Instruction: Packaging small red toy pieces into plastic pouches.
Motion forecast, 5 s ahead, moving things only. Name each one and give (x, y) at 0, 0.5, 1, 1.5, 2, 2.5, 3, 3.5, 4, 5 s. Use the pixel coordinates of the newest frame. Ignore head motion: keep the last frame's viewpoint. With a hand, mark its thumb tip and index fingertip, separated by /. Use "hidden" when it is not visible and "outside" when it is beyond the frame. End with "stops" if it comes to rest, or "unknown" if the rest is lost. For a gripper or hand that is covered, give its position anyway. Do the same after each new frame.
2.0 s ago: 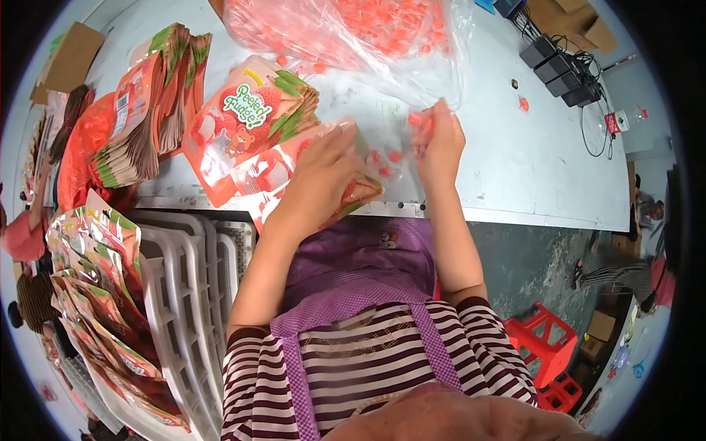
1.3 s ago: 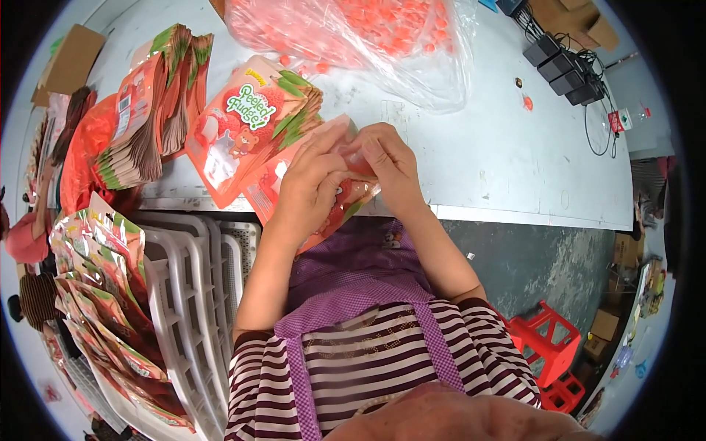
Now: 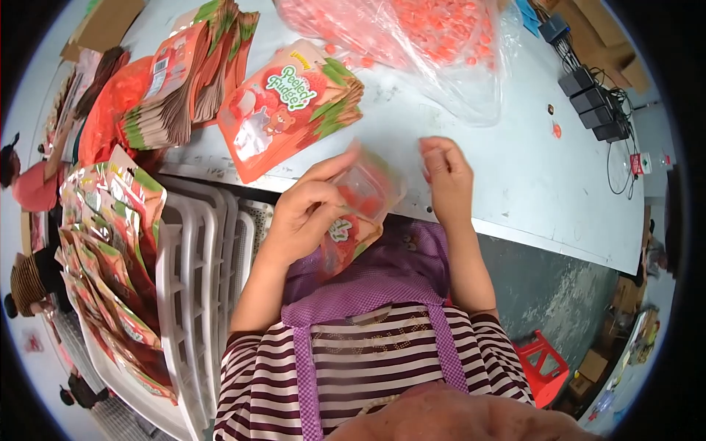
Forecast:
red printed plastic pouch: (355, 209) (335, 234) (296, 275) (338, 258) (333, 233) (300, 224) (301, 238) (307, 244) (304, 249) (313, 249)
left hand: (342, 204)/(339, 201) (346, 199)/(344, 195) (315, 239)/(308, 237) (342, 266)/(351, 235) (318, 245)/(314, 205) (279, 242)/(285, 236) (275, 236)/(271, 224) (299, 252)/(290, 236) (300, 255)/(296, 244) (296, 264)/(292, 249)
right hand: (419, 157)/(419, 146) (370, 217)/(361, 193) (343, 278)/(325, 261) (357, 269)/(349, 252) (349, 267)/(367, 203) (345, 221)/(339, 196) (352, 206)/(355, 199) (334, 242)/(333, 228) (326, 251)/(331, 234) (359, 221)/(355, 215)

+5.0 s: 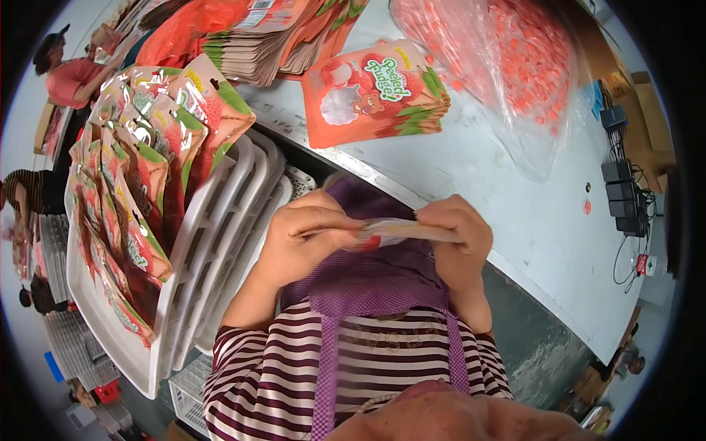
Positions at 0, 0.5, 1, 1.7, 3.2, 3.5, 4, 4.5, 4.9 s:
red printed plastic pouch: (381, 233) (366, 242) (46, 323) (117, 320) hidden hidden hidden hidden hidden
red printed plastic pouch: (366, 90) (366, 90) (366, 90) (366, 90) (351, 114) (335, 136) (373, 134) (379, 130) (392, 121)
left hand: (352, 242)/(355, 226) (336, 254)/(338, 202) (70, 319)/(75, 301) (186, 300)/(158, 263) (391, 167)/(380, 172) (390, 180)/(378, 180) (372, 205)/(408, 210) (378, 196)/(385, 188) (397, 170)/(400, 163)
right hand: (422, 223)/(424, 216) (424, 227)/(429, 221) (468, 174)/(441, 162) (420, 160)/(418, 150) (393, 179)/(405, 180) (402, 176)/(414, 166) (405, 188)/(408, 172) (418, 190)/(416, 177) (460, 155)/(462, 136)

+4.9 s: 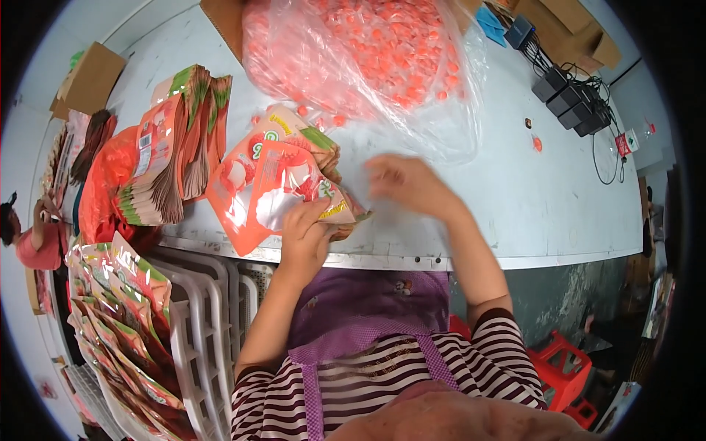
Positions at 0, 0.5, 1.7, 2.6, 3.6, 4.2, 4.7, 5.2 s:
red printed plastic pouch: (300, 190) (302, 192) (301, 192) (283, 192) stops
left hand: (325, 233)/(323, 228) (331, 237)/(326, 229) (322, 223)/(321, 222) (308, 219)/(306, 218) (313, 220)/(311, 218) stops
right hand: (374, 189)/(368, 168) (337, 52)/(349, 37) (490, 204)/(491, 191) (378, 238)/(380, 210) (455, 218)/(463, 204) (437, 217)/(446, 195) (404, 210)/(408, 187) (472, 203)/(483, 195)

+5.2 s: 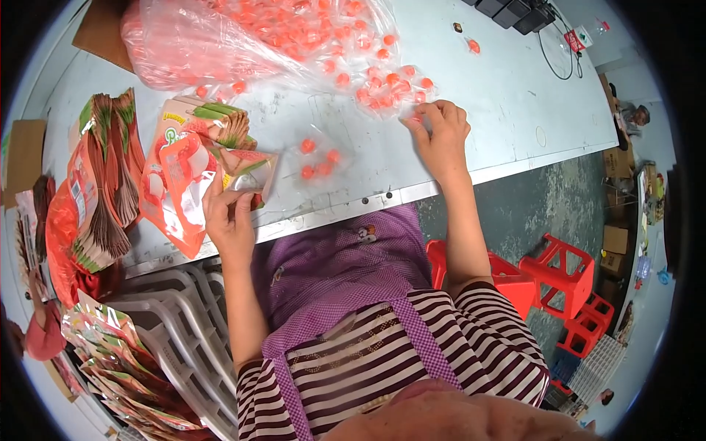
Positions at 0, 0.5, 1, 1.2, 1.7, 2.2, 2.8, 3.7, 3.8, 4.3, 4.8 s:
right hand: (409, 123)/(420, 111) (413, 104)/(420, 89) (384, 160)/(384, 135) (345, 166)/(344, 136) (373, 131)/(378, 108) (369, 141)/(376, 117) (349, 141)/(348, 114) (373, 133)/(372, 104) (378, 128)/(379, 99) (376, 98)/(381, 71) (374, 120)/(374, 95)

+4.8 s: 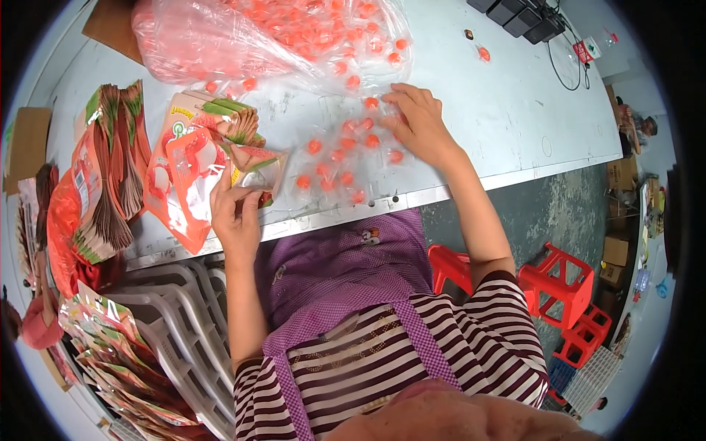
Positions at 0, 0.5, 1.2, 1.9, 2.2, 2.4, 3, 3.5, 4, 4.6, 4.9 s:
red printed plastic pouch: (213, 174) (212, 175) (222, 209) (230, 206) (230, 213) (226, 217) (234, 204) (230, 237) (271, 295) (232, 278) (230, 218)
handful of wrapped red pieces: (377, 130) (362, 145) (377, 133) (349, 123) (280, 159) (268, 163) hidden hidden hidden hidden hidden
left hand: (251, 193)/(248, 191) (251, 190)/(247, 186) (269, 208)/(258, 205) (275, 205)/(264, 198) (282, 207)/(273, 198) (274, 199)/(265, 191) (265, 201)/(258, 201) (216, 237)/(214, 237) (278, 311)/(273, 299) (228, 318)/(220, 296) (248, 247)/(226, 248)
right hand: (384, 123)/(385, 98) (365, 161)/(350, 121) (373, 135)/(372, 124) (357, 81)/(350, 85) (278, 125)/(277, 124) (271, 145)/(272, 141) (257, 165)/(264, 162) (254, 294)/(256, 253) (302, 312)/(287, 299) (320, 187)/(299, 143) (326, 155)/(324, 140)

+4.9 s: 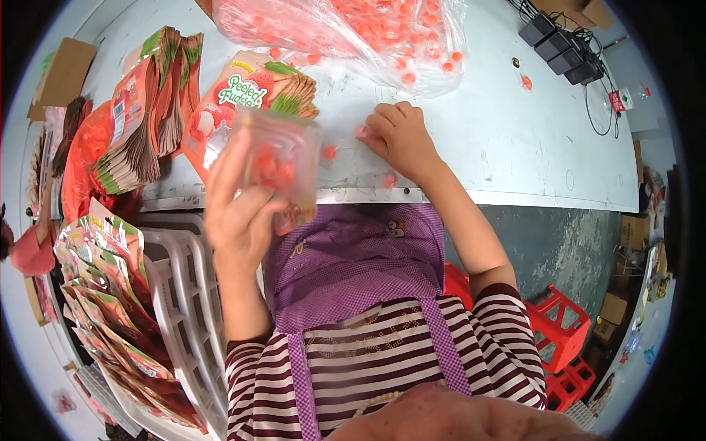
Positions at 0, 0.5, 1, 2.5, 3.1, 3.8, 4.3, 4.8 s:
red printed plastic pouch: (276, 165) (286, 171) (288, 171) (261, 180) (326, 179) (308, 197) (330, 260) (321, 197)
handful of wrapped red pieces: (366, 135) (394, 108) (341, 99) hidden hidden hidden hidden hidden
single wrapped red piece: (388, 181) (388, 181) hidden hidden (372, 128) hidden hidden hidden
left hand: (286, 198)/(263, 195) (315, 169)/(310, 164) (323, 162)/(317, 154) (253, 198)/(236, 184) (337, 186)/(322, 173) (319, 216)/(303, 205) (339, 253)/(334, 246) (331, 266)/(285, 182)
right hand: (369, 141)/(371, 127) (384, 109)/(390, 111) (325, 108)/(327, 100) (339, 184)/(332, 154) (395, 115)/(393, 112) (346, 224)/(332, 186) (366, 248)/(339, 245) (351, 230)/(349, 220)

